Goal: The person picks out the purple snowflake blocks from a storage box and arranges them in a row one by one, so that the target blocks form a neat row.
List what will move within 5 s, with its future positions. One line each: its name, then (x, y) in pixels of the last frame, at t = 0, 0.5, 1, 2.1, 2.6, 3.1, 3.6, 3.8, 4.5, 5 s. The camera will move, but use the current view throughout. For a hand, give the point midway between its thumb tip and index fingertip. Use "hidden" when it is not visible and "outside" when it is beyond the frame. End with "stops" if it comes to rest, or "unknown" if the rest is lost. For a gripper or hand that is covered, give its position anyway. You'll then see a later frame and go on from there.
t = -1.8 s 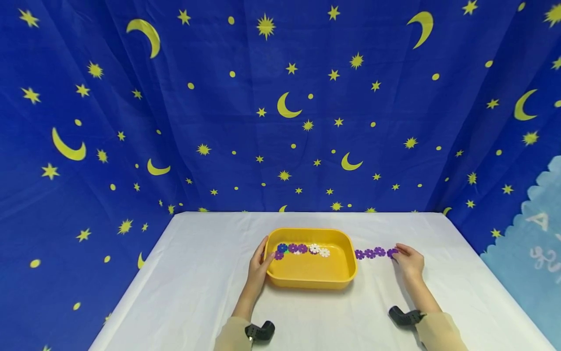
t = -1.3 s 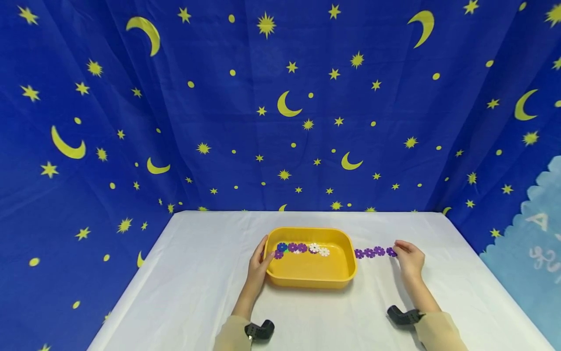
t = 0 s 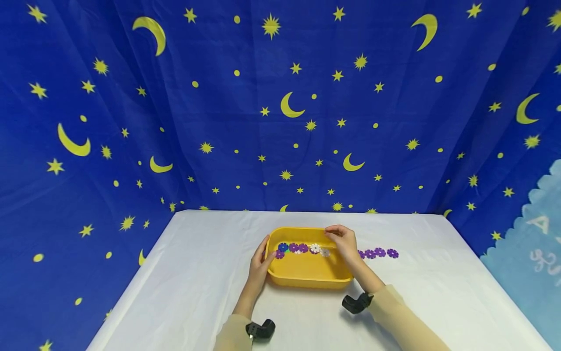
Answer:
purple snowflake block: (314, 252) (314, 252) (314, 252) (314, 251) (314, 253) (311, 250) (309, 248) (314, 243) (341, 235) (373, 236)
white snowflake block: (316, 249) (316, 249) (318, 250) hidden hidden hidden hidden hidden (331, 255) (331, 255)
right hand: (324, 232) (309, 238) (313, 242) (308, 251) (311, 252) (308, 249) (309, 245) (314, 241) (342, 233) (373, 235)

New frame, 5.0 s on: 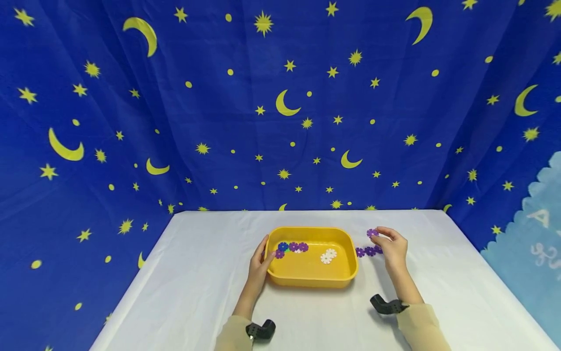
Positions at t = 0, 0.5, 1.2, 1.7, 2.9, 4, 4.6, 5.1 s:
purple snowflake block: (373, 233) (396, 239) (405, 249) stops
right hand: (373, 232) (396, 237) (406, 247) (410, 245) (352, 224) (303, 235) (298, 248) (299, 248)

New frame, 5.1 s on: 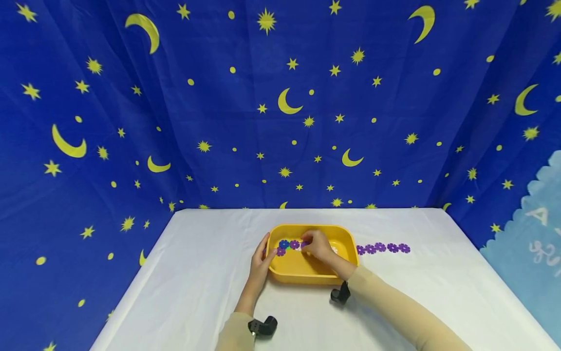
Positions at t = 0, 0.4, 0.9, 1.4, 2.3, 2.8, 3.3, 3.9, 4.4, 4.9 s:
purple snowflake block: (304, 245) (313, 236) (352, 228) (402, 234) (416, 245) stops
purple snowflake block: (295, 245) (295, 245) (295, 245) (295, 245) (295, 245) (295, 245) (295, 245) (294, 246) (307, 233) (378, 224)
right hand: (300, 246) (308, 238) (347, 226) (396, 233) (410, 239) (360, 228) (305, 234) (287, 247) (302, 234) (375, 225)

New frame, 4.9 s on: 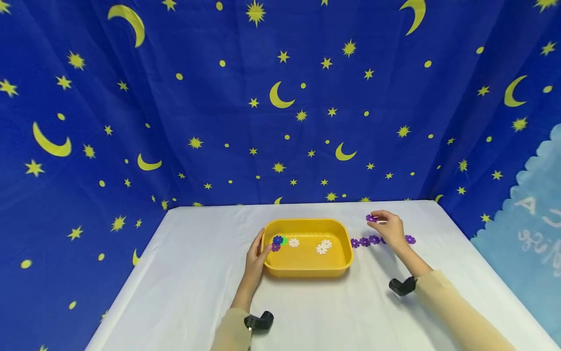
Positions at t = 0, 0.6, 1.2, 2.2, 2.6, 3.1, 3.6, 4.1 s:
purple snowflake block: (372, 217) (420, 236) stops
purple snowflake block: (275, 247) (275, 247) (275, 247) (275, 247) (276, 246) (276, 246) (276, 243) (287, 236)
right hand: (368, 218) (419, 236) (360, 219) (272, 249) (270, 249) (271, 250) (274, 251) (280, 237)

